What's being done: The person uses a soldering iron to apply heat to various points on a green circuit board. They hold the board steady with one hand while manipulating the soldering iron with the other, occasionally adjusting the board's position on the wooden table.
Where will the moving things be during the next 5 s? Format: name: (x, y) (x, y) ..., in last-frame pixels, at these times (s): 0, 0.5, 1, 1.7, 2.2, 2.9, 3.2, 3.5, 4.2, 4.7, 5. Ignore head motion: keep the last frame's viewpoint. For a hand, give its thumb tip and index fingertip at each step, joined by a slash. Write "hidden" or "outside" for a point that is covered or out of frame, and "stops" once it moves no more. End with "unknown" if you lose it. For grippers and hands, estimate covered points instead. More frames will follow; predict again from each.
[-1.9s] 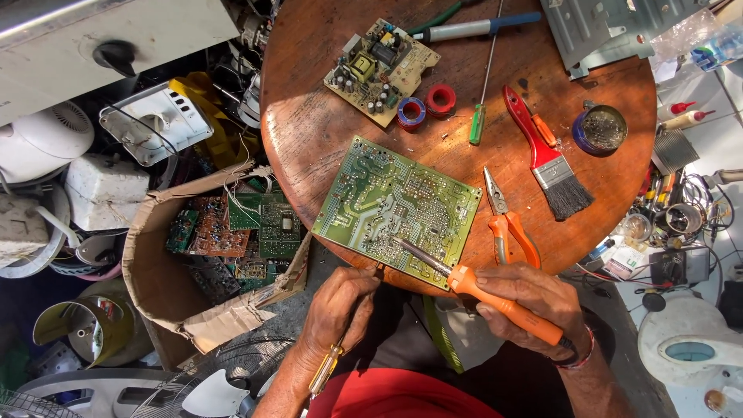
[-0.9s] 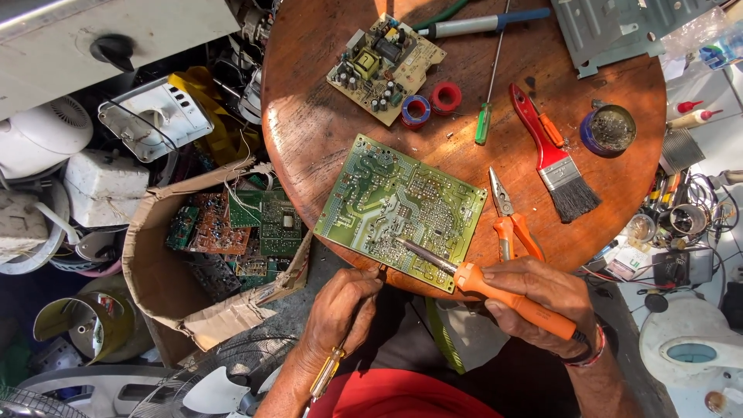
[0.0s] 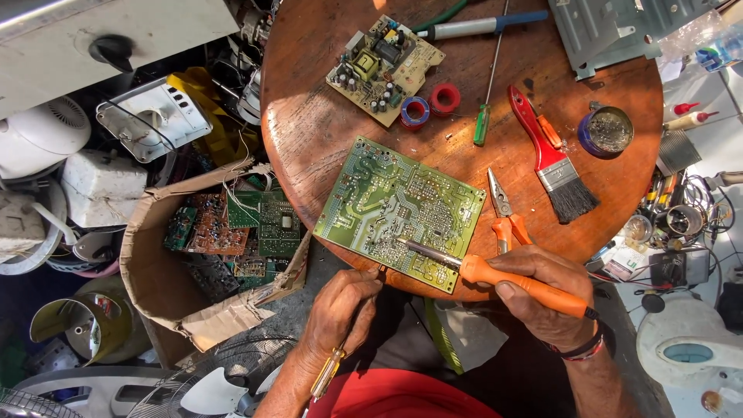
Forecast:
orange-handled soldering iron: (492, 275) (492, 275) (491, 274) (491, 272) (487, 290) (477, 298) (476, 298) (474, 299) (476, 298) stops
right hand: (503, 283)/(495, 264) (504, 281)/(496, 262) (502, 282)/(494, 262) (501, 278)/(496, 261) (490, 303)/(486, 283) (476, 309)/(477, 288) (476, 307)/(477, 290) (473, 309)/(474, 290) (479, 314)/(477, 288) (481, 315)/(481, 289) (485, 315)/(484, 287)

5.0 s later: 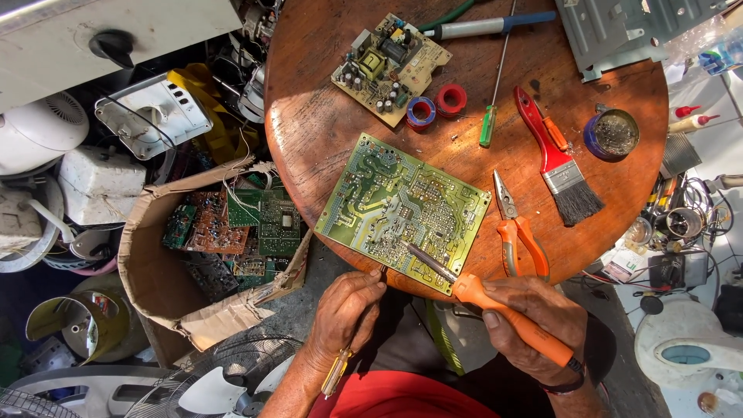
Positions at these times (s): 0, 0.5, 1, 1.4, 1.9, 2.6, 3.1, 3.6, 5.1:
orange-handled soldering iron: (486, 302) (491, 287) (495, 273) (492, 289) (473, 312) (468, 315) (467, 316) (464, 319) (486, 293)
right hand: (491, 319)/(490, 289) (497, 294)/(493, 274) (504, 279)/(497, 264) (498, 297)/(494, 278) (473, 324)/(477, 302) (469, 335)/(475, 309) (467, 338)/(472, 310) (462, 337)/(468, 312) (490, 306)/(490, 286)

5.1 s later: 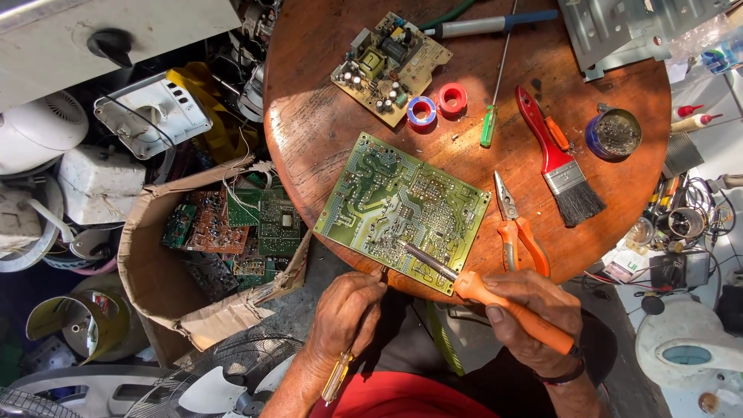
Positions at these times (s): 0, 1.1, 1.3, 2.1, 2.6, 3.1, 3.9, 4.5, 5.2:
orange-handled soldering iron: (486, 295) (490, 298) (483, 299) (483, 302) (488, 294) (493, 292) (487, 302) (490, 299) (473, 271)
left hand: (375, 299)/(382, 286) (377, 298)/(383, 287) (375, 300)/(383, 287) (377, 299)/(383, 288) (377, 301)/(384, 287) (382, 297)/(387, 287) (381, 300)/(388, 288) (381, 300)/(388, 287) (386, 293)/(397, 282)
right hand: (490, 308)/(490, 288) (497, 317)/(497, 291) (488, 322)/(491, 291) (485, 321)/(491, 293) (494, 307)/(491, 288) (499, 305)/(498, 283) (489, 320)/(493, 297) (496, 316)/(499, 294) (464, 308)/(478, 273)

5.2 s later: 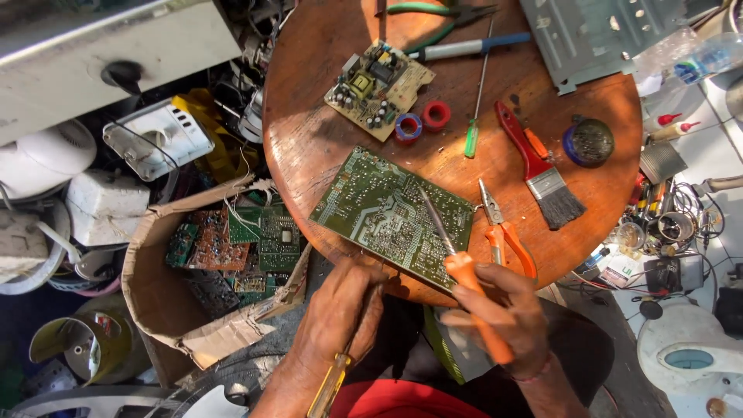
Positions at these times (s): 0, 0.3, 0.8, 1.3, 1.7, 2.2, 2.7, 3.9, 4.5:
orange-handled soldering iron: (463, 273) (476, 243) (496, 206) (496, 209) (459, 243) (461, 248) (468, 294) (437, 287) (447, 275)
large green circuit board: (392, 216) (400, 198) (401, 176) (402, 176) (380, 195) (384, 200) (376, 192) (376, 184) (375, 185)
screwdriver with clear yellow handle: (338, 369) (347, 319) (356, 260) (374, 302) (325, 338) (324, 336) (315, 333) (316, 325) (314, 325)
left hand: (377, 290)/(388, 280) (395, 242)/(391, 238) (381, 221)/(399, 209) (398, 245)/(401, 230) (346, 252)/(364, 235) (352, 263)/(334, 228) (343, 256)/(323, 221) stops
right hand: (455, 308)/(468, 274) (457, 260)/(465, 256) (471, 220)/(483, 213) (471, 220)/(481, 214) (430, 267)/(445, 253) (429, 286)/(441, 272) (460, 332)/(470, 318) (432, 316)/(444, 297) (457, 289)/(457, 276)

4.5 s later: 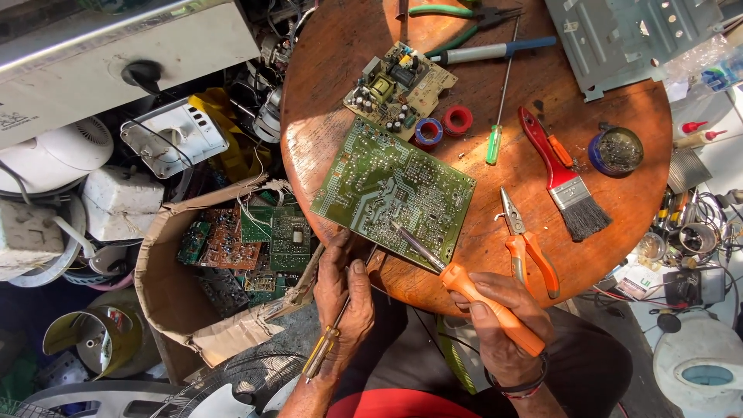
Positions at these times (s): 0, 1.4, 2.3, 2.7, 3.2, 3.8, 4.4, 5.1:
orange-handled soldering iron: (467, 289) (440, 317) (437, 320) stops
screwdriver with clear yellow handle: (330, 337) (347, 344) stops
left hand: (356, 264)/(344, 233) (366, 275)/(347, 245) stops
right hand: (476, 305)/(477, 291) (436, 339)/(446, 323) (430, 346)/(441, 324) (425, 342)/(435, 325) stops

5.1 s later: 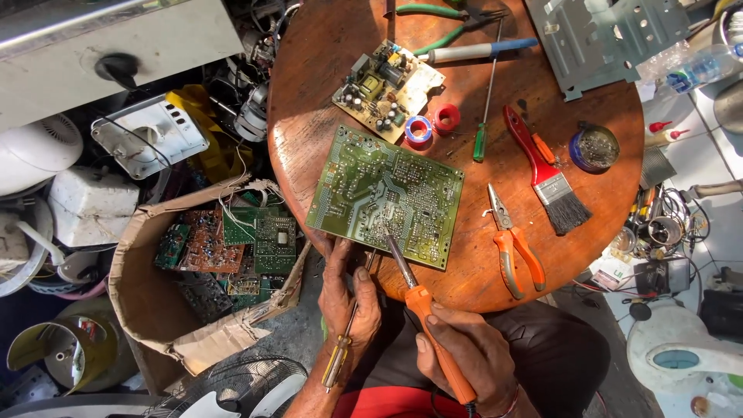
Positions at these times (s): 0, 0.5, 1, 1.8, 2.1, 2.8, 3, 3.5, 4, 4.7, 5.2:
orange-handled soldering iron: (428, 313) (437, 313) (430, 311) (434, 313) (432, 309) (442, 301) (438, 300) (441, 301) (450, 294) (443, 278) (448, 274)
screwdriver with clear yellow handle: (342, 344) (345, 344) (351, 342) (361, 352) (360, 350) (358, 349) (357, 348) (357, 348) (343, 345) (297, 329) (289, 325)
left hand: (360, 273)/(341, 244) (364, 273)/(344, 244) (367, 274)/(363, 251) (371, 272)/(375, 258) (371, 275)/(373, 259) (368, 273)/(370, 259) (369, 274)/(372, 260) (368, 273)/(372, 261) (359, 272)/(365, 260) (333, 259)/(341, 253) (329, 258)/(338, 251)
right hand: (422, 339)/(430, 319) (433, 334)/(443, 316) (424, 335)/(433, 315) (428, 335)/(438, 316) (425, 333)/(434, 311) (436, 324)/(444, 306) (431, 326)/(440, 307) (436, 328)/(445, 308) (454, 317)/(456, 297) (454, 296)/(456, 280) (462, 291)/(455, 269)

